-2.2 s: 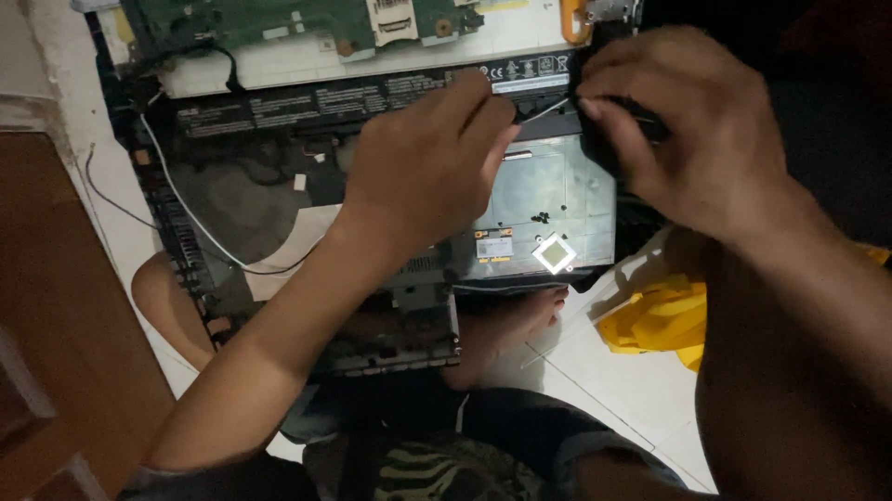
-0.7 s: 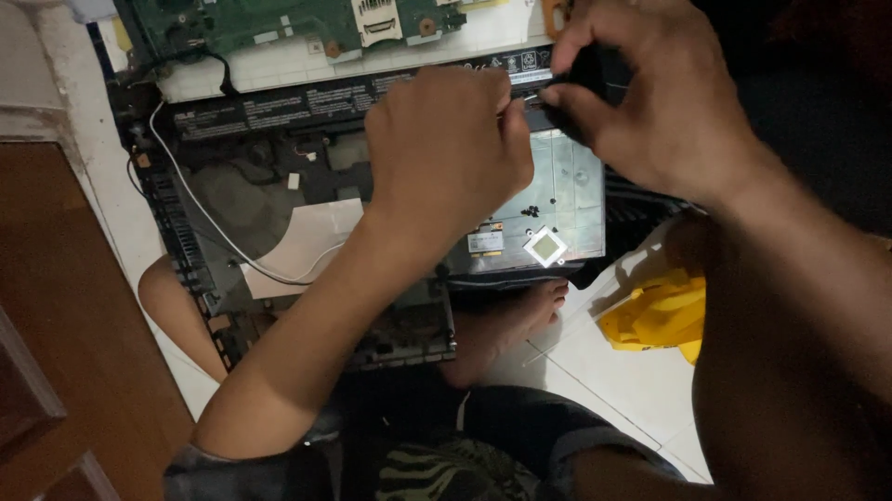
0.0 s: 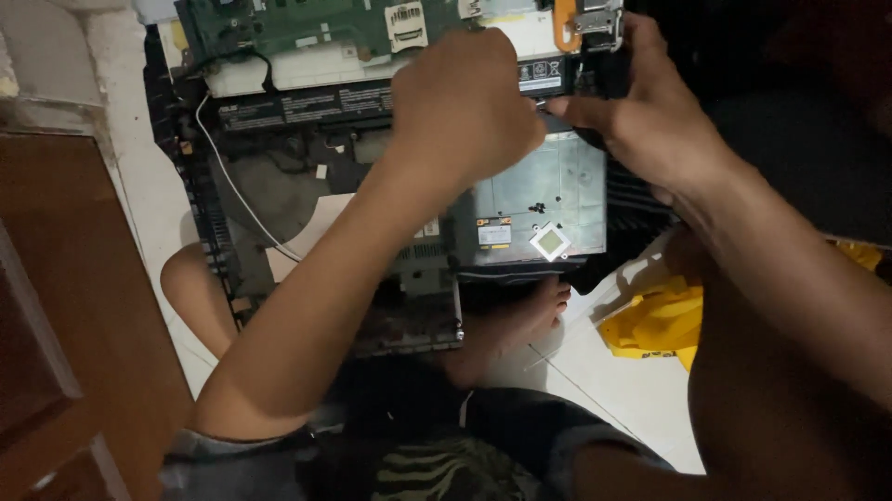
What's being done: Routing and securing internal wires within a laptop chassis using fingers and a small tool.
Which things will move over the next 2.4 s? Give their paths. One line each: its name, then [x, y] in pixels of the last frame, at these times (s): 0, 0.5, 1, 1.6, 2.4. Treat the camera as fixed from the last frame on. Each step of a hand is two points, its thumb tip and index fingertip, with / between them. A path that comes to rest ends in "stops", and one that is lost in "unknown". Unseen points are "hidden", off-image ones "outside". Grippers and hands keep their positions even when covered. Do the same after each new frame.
left hand: [513, 113]/[488, 88] [511, 113]/[489, 124] [528, 106]/[524, 83] [548, 81]/[550, 69] [505, 107]/[517, 84]
right hand: [565, 113]/[598, 21] [566, 115]/[596, 21] [571, 120]/[603, 28] [573, 117]/[603, 40] [565, 121]/[600, 43]

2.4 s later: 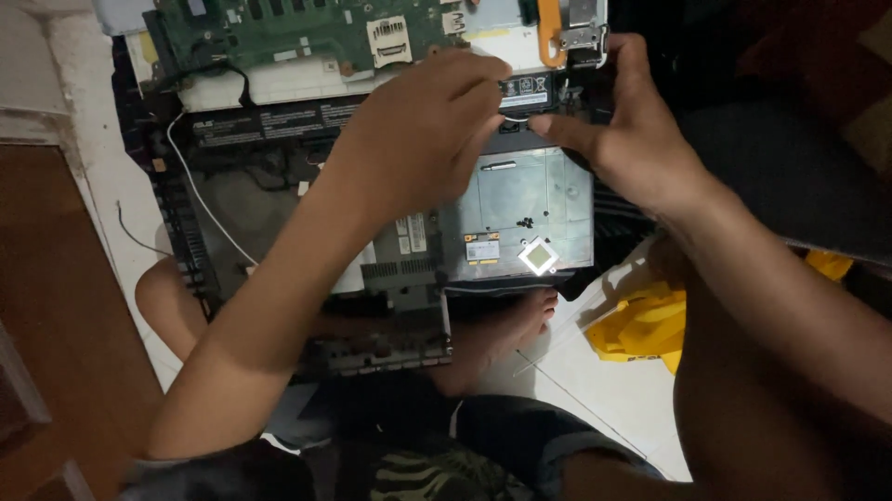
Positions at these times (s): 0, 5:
white and black antenna wires: [514, 120] [537, 121]
left hand: [486, 117]/[498, 94] [501, 77]/[513, 31]
right hand: [545, 130]/[579, 53] [572, 141]/[570, 96]

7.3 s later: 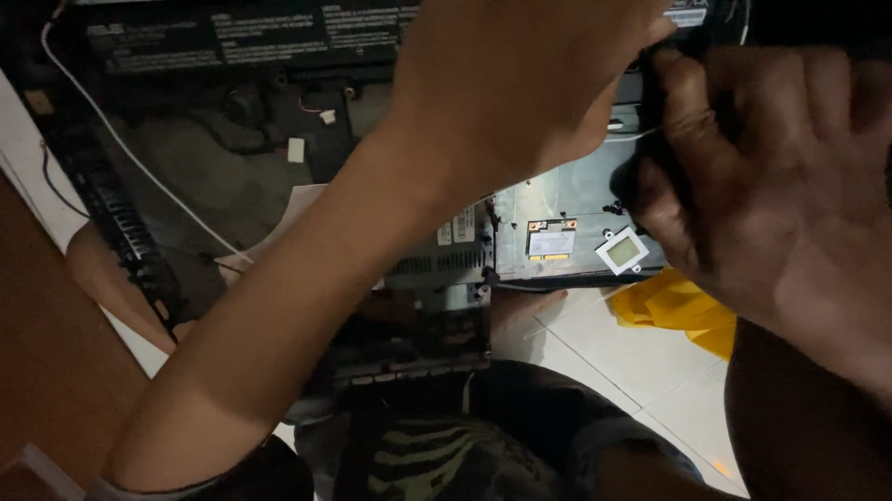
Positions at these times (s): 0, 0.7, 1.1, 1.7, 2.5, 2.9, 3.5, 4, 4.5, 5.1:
white and black antenna wires: [627, 136] [627, 134] [595, 156] [585, 154] [583, 138] [577, 133] [573, 107] [574, 83] [546, 63] [553, 65]
left hand: [582, 35]/[617, 7] [591, 36]/outside [591, 32]/outside [614, 39]/[611, 19] [563, 62]/[575, 54] [552, 60]/[550, 47] [548, 150]/[523, 114] [513, 104]/[523, 74] [494, 72]/[471, 63] [497, 84]/[502, 85]
right hand: [658, 164]/[671, 48] [651, 163]/[676, 59] [646, 168]/[661, 45] [653, 170]/[655, 80] [707, 112]/[667, 37] [688, 91]/[669, 45] [634, 108]/[617, 68] [621, 62]/[615, 48] [619, 63]/[607, 59] [607, 59]/[617, 27]

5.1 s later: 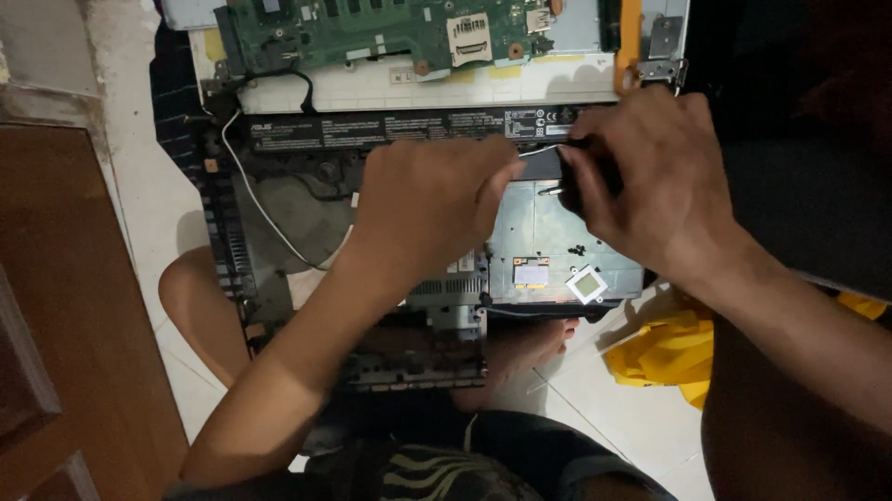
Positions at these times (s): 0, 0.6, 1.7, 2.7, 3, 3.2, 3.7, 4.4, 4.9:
white and black antenna wires: [534, 152] [520, 145] [511, 150] [501, 155] [495, 153] [493, 152] [480, 149] stops
left hand: [496, 162]/[499, 162] [483, 133]/[475, 134] [476, 151]/[471, 147] [463, 167]/[453, 177] [453, 167]/[446, 177] [449, 168]/[441, 181] [444, 161]/[434, 177] [447, 166]/[430, 178] [439, 168]/[429, 178]
right hand: [574, 149]/[576, 130] [561, 144]/[562, 137] [586, 160]/[560, 141] [557, 146]/[557, 139] [558, 140]/[554, 141] [565, 146]/[552, 142] [560, 165]/[526, 140] [574, 147]/[538, 141] [569, 142]/[551, 127]

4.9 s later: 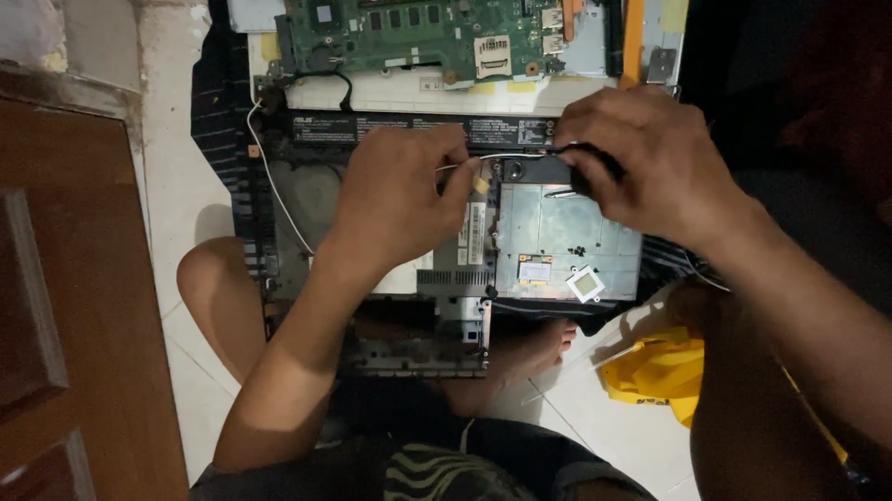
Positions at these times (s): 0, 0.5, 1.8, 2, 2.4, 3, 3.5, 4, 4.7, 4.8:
left hand: [464, 168]/[454, 177] [464, 170]/[450, 180] [459, 168]/[445, 174] [456, 169]/[477, 160] [474, 173]/[483, 159] [472, 190]/[485, 161] [465, 179]/[480, 150] [479, 168]/[458, 186] [474, 174]/[464, 182] [474, 174]/[463, 181]
right hand: [581, 155]/[566, 139] [571, 166]/[547, 151] [588, 175]/[538, 153] [575, 181]/[540, 152] [568, 178]/[536, 148] [569, 179]/[537, 148] [569, 177]/[537, 149] [572, 180]/[537, 152] [554, 170]/[542, 145] [556, 183]/[542, 142]

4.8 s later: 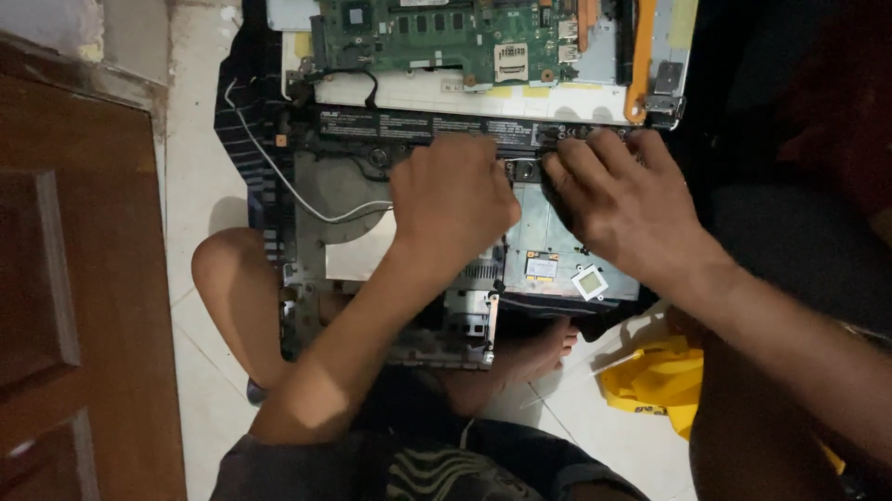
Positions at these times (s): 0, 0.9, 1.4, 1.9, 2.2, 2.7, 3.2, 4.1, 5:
left hand: [489, 177]/[478, 183] [488, 168]/[472, 181] [482, 168]/[466, 183] [481, 170]/[468, 184] [482, 170]/[467, 182] [483, 167]/[469, 177] [484, 171]/[469, 183] [489, 172]/[472, 164] [547, 196]/[537, 147]
right hand: [566, 188]/[556, 149] [575, 201]/[534, 158] [555, 203]/[526, 157] [547, 207]/[530, 156] [603, 189]/[563, 149] [594, 185]/[572, 152] [581, 169]/[574, 148] [588, 177]/[590, 151] [629, 173]/[603, 138]

